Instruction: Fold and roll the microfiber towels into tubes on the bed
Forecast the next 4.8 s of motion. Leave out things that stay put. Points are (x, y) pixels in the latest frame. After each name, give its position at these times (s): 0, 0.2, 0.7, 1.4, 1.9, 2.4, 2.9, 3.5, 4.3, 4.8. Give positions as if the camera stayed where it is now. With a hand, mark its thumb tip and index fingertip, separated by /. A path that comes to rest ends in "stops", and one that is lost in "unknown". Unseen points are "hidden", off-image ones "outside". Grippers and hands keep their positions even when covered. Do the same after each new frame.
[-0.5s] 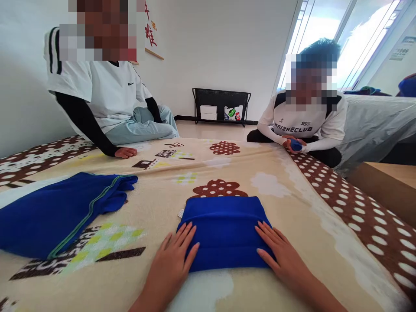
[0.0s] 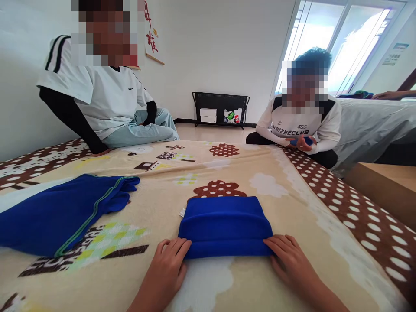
left hand: (178, 258)/(192, 245) (177, 255)/(189, 247) (200, 254)/(205, 236) (192, 203)/(190, 206) (207, 222)/(211, 204) (173, 272)/(190, 249) (180, 249)/(193, 238) (200, 238)/(199, 221) (190, 246)/(203, 230) (211, 238)/(219, 221)
right hand: (276, 254)/(263, 241) (277, 249)/(264, 242) (255, 253)/(250, 232) (255, 204)/(256, 206) (246, 219)/(239, 204) (275, 260)/(266, 238) (275, 241)/(266, 234) (254, 242)/(251, 221) (268, 246)/(257, 231) (248, 235)/(240, 219)

